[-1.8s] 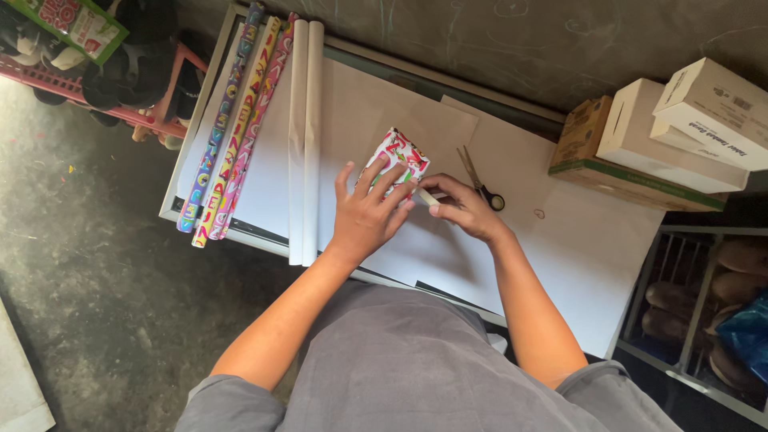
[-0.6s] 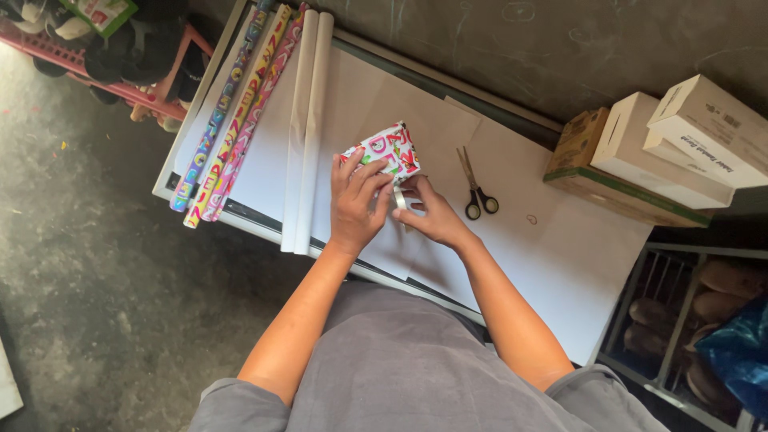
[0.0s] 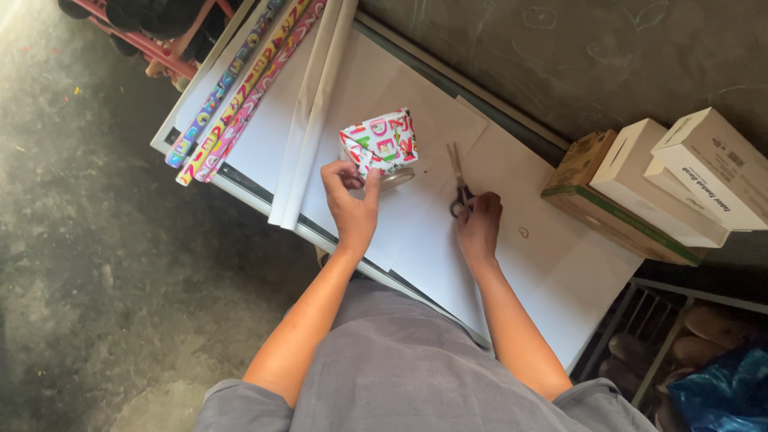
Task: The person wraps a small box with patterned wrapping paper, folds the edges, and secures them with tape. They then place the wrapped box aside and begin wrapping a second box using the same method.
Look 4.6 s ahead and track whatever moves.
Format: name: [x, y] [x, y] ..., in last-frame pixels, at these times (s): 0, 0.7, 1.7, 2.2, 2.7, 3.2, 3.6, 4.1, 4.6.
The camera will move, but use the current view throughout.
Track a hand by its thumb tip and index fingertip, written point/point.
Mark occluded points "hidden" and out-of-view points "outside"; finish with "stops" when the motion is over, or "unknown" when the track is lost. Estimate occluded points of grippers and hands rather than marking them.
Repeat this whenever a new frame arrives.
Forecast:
roll of clear tape: [394, 178] [385, 189] [386, 193] [386, 194] [390, 205] [391, 212] [390, 211] [386, 219] [306, 152]
black-handled scissors: [461, 186] [464, 180] [426, 161] [424, 157] [452, 185] [438, 183] [445, 183] [458, 184] [458, 184]
left hand: [376, 171]/[356, 167] [365, 174]/[372, 190] [388, 187]/[371, 172] [387, 189]/[369, 168] [392, 200]/[370, 169] [392, 205]/[373, 175] [391, 206]/[374, 175] [385, 214]/[372, 189] [305, 147]/[279, 129]
right hand: [464, 213]/[472, 202] [474, 205]/[485, 186] [454, 172]/[461, 164] [454, 165]/[463, 159] [479, 189]/[481, 175] [461, 186]/[462, 182] [380, 164]/[374, 136] [397, 165]/[389, 143] [361, 164]/[398, 104]

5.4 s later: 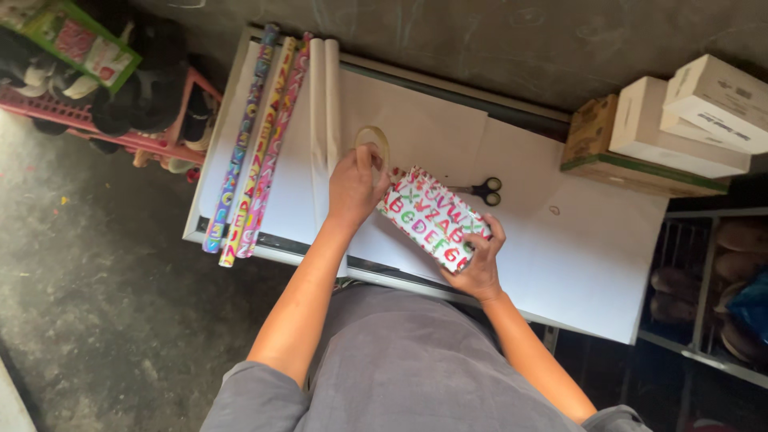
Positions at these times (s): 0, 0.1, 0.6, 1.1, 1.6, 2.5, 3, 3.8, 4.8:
box wrapped in alphabet paper: [433, 221] [438, 225] [440, 226] [430, 229] [429, 234] [413, 194] [418, 189] [405, 192] [416, 189]
left hand: [386, 168]/[374, 153] [389, 169]/[380, 155] [383, 157]/[382, 144] [371, 195]/[363, 202] [417, 224]/[387, 212] [403, 222]/[386, 176] [396, 179]/[381, 162] [384, 164]/[395, 159] [422, 227]/[377, 151]
right hand: [439, 261]/[467, 235] [442, 265]/[475, 238] [461, 257]/[490, 225] [433, 206]/[441, 196] [428, 217]/[429, 190] [427, 218]/[446, 167] [444, 165]/[453, 166] [406, 189]/[407, 168] [432, 216]/[439, 212]

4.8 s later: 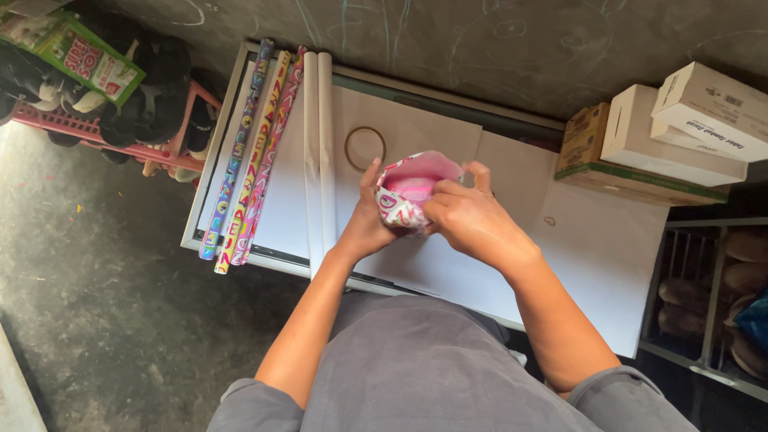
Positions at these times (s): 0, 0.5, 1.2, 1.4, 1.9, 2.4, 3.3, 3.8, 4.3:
box wrapped in alphabet paper: [414, 196] [412, 198] [420, 194] [425, 200] [415, 210] [406, 211] [402, 213] [406, 214] [415, 209]
left hand: [421, 234]/[375, 158] [417, 233]/[375, 160] [418, 232]/[387, 164] [421, 240]/[390, 165] [420, 238]/[385, 165] [420, 233]/[382, 167] [388, 186]/[386, 193] [383, 202]/[389, 205] [387, 210]/[392, 210]
right hand: [429, 224]/[436, 220] [447, 233]/[448, 225] [401, 224]/[405, 215] [439, 143]/[434, 132] [414, 175]/[402, 199] [397, 192]/[402, 209] [403, 272]/[406, 210] [413, 270]/[402, 214] [414, 255]/[397, 230]

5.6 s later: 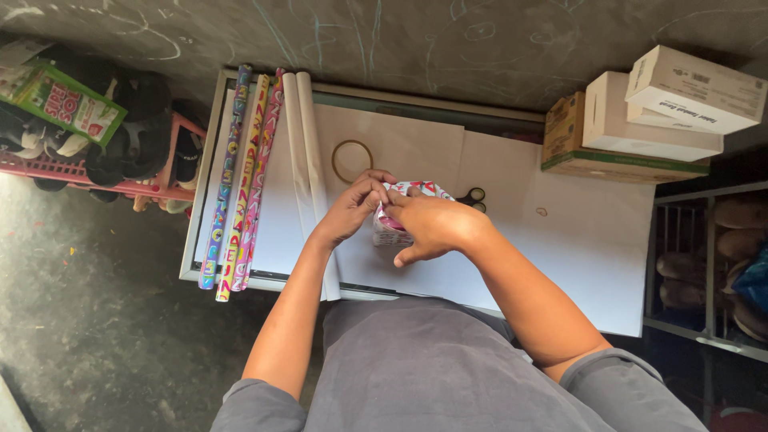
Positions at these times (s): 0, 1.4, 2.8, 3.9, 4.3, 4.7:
box wrapped in alphabet paper: [398, 214] [413, 219] [410, 216] stops
left hand: [379, 195]/[385, 203] [402, 226]/[436, 216] [406, 219]/[424, 212] [392, 213]/[414, 214] [394, 212]/[410, 211] [401, 199]/[387, 196]
right hand: [401, 266]/[390, 212] [451, 213]/[437, 209] [417, 187]/[417, 184] [418, 197]/[418, 188] [411, 186]/[430, 185] [418, 264]/[422, 219]

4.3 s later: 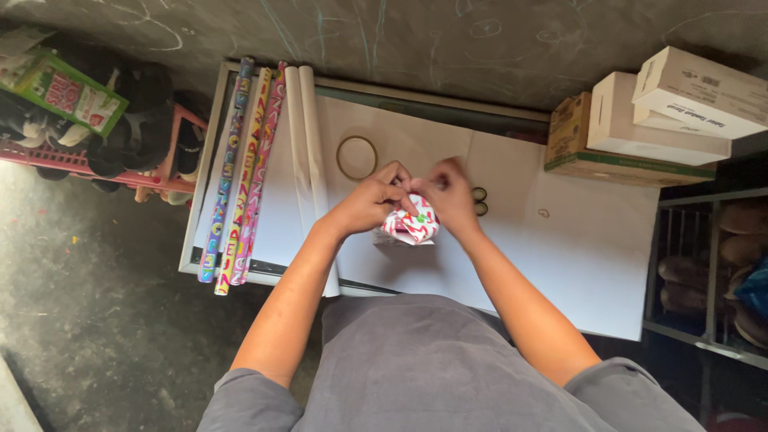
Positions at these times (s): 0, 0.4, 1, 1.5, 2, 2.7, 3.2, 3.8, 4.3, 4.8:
left hand: [399, 211]/[415, 211] [406, 199]/[393, 195] [389, 234]/[402, 218] [403, 233]/[401, 223] [398, 234]/[415, 223] [412, 220]/[404, 220] [412, 222]/[405, 219] [410, 232]/[397, 209] [403, 234]/[394, 229] [395, 225]/[387, 227]
right hand: [417, 186]/[436, 186] [422, 264]/[427, 219] [422, 237]/[417, 214] [430, 233]/[423, 222] [428, 233]/[425, 220] [433, 216]/[434, 221] [432, 217]/[434, 221] [429, 211]/[437, 216] stops

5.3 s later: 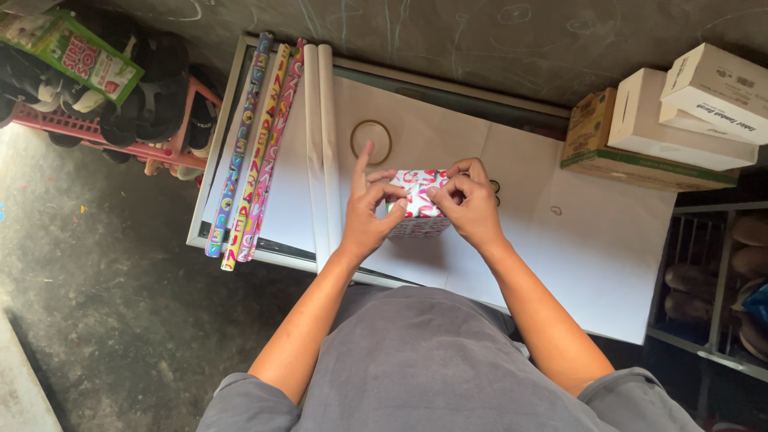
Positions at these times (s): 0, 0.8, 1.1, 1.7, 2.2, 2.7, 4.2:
roll of clear tape: [371, 142] [371, 142] [371, 142] [371, 142] [371, 142] [365, 139] [439, 158]
left hand: [403, 203]/[401, 201] [395, 177]/[395, 169] [417, 197]/[407, 176] [417, 190]/[405, 177] [428, 204]/[426, 204] [426, 207]/[424, 204] [439, 197]/[433, 194]
right hand: [429, 192]/[442, 198] [422, 190]/[435, 175] [421, 186]/[435, 174] [424, 191]/[431, 179] [423, 147]/[417, 143] [390, 147]/[388, 145] [446, 162]/[452, 158]

